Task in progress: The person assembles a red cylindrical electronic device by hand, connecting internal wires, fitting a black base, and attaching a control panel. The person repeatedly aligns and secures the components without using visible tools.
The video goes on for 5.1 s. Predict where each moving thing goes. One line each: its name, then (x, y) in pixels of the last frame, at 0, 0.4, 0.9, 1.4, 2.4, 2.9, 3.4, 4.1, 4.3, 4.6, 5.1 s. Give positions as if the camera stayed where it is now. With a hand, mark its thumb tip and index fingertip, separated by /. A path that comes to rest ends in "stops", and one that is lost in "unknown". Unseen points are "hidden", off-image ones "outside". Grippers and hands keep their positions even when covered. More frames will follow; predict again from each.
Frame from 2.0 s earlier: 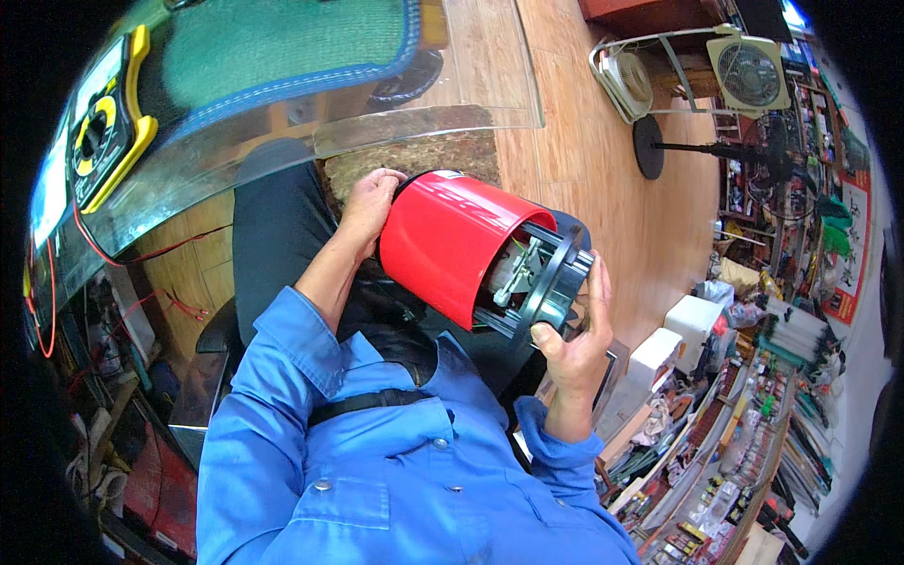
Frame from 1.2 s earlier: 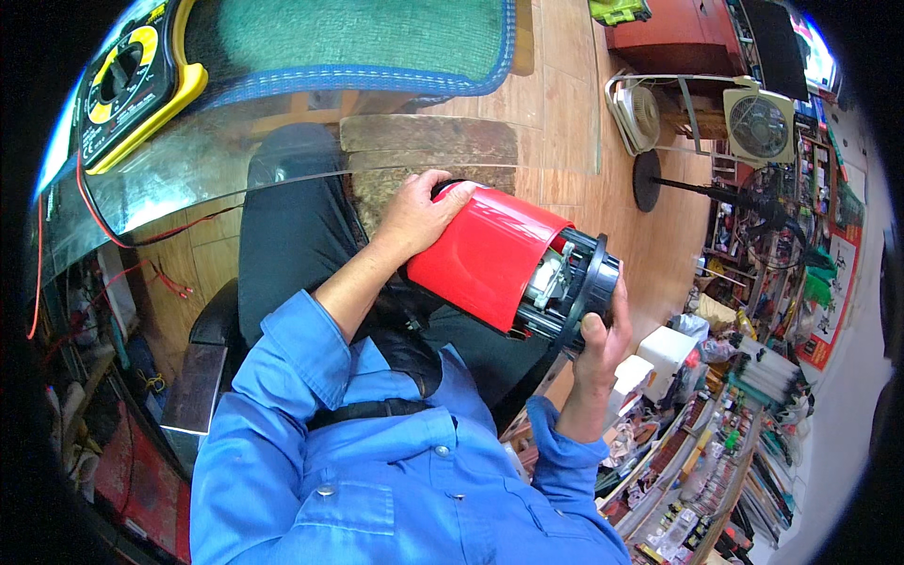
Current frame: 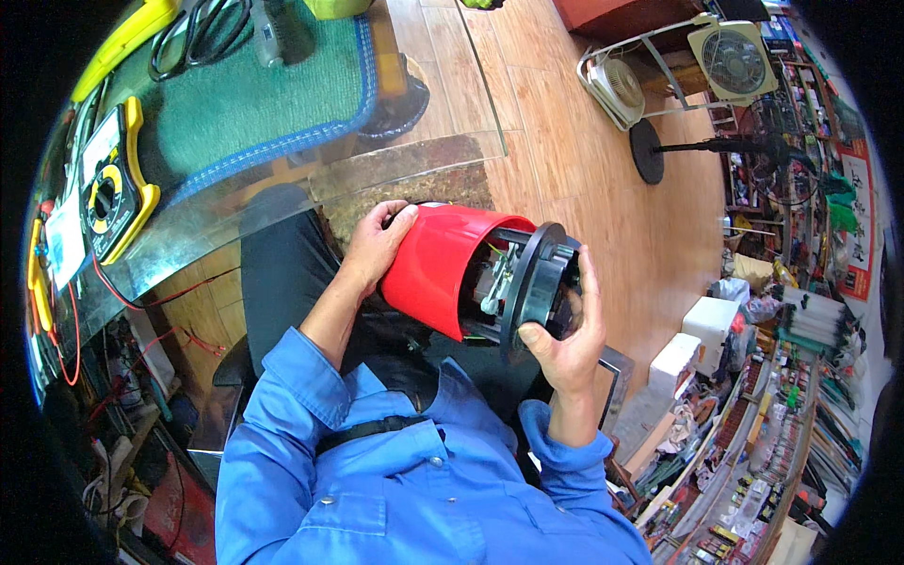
red cylindrical appliance with black motor base: (472, 275) (471, 273) (449, 273) (453, 272) (500, 267) (498, 268) (491, 269) (491, 265) (484, 269) stops
left hand: (414, 209)/(414, 208) (395, 206)/(401, 207) (380, 210)/(392, 211) (383, 210)/(394, 209) (439, 215)/(426, 210) (430, 212)/(421, 209) (420, 212)/(416, 205) (496, 263)/(500, 234) (508, 292)/(518, 233) (509, 297)/(523, 235) (511, 305)/(525, 252)
right hand: (513, 323)/(582, 252) (478, 331)/(572, 245) (444, 338)/(537, 246) (482, 321)/(511, 264) (597, 288)/(587, 231) (590, 288)/(577, 243) (577, 291)/(571, 246) (563, 286)/(560, 240) (564, 286)/(560, 239) (574, 283)/(566, 236) (568, 290)/(569, 243)

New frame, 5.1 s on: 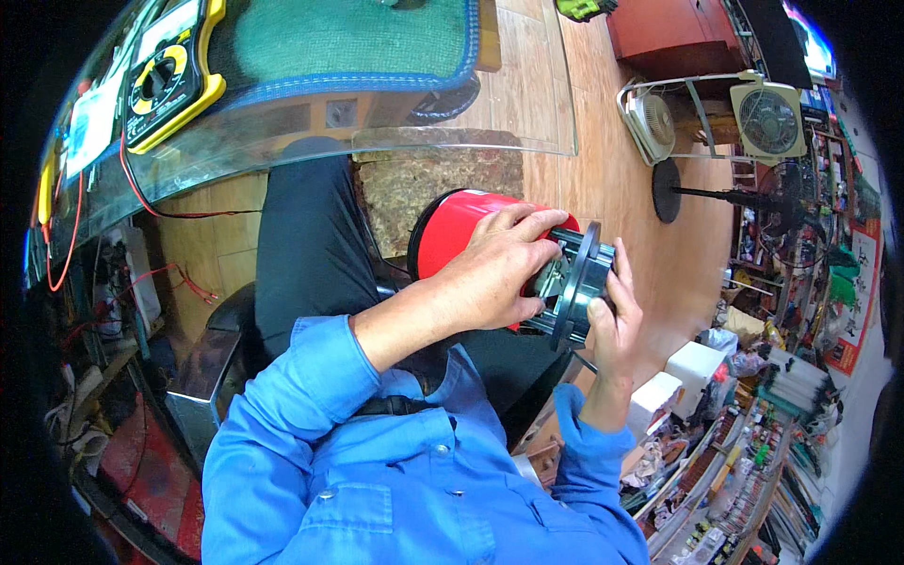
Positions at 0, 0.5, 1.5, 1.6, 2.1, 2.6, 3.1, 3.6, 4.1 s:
red cylindrical appliance with black motor base: (508, 266) (508, 259) (510, 263) (512, 263) (520, 263) (531, 259) (506, 260) (499, 258) (496, 257)
left hand: (531, 306)/(555, 256) (535, 302)/(557, 258) (527, 285)/(564, 216) (526, 283)/(551, 207) (515, 260)/(535, 201) (498, 238)/(511, 185) (447, 235)/(463, 204) (446, 224)/(457, 197) (434, 225)/(440, 201)
right hand: (591, 300)/(595, 258) (564, 339)/(609, 255) (556, 337)/(605, 260) (555, 337)/(604, 259) (551, 329)/(602, 252) (537, 314)/(611, 237) (493, 316)/(577, 224) (482, 310)/(550, 211) (482, 323)/(522, 267)

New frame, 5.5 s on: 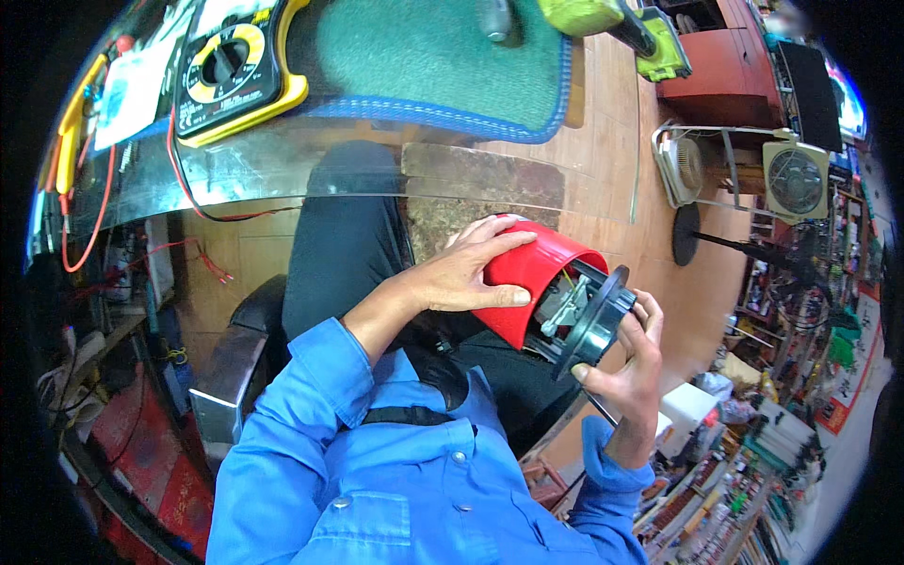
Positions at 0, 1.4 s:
left hand: (523, 305)/(529, 234) (506, 281)/(512, 213)
right hand: (578, 371)/(604, 308) (554, 356)/(594, 303)

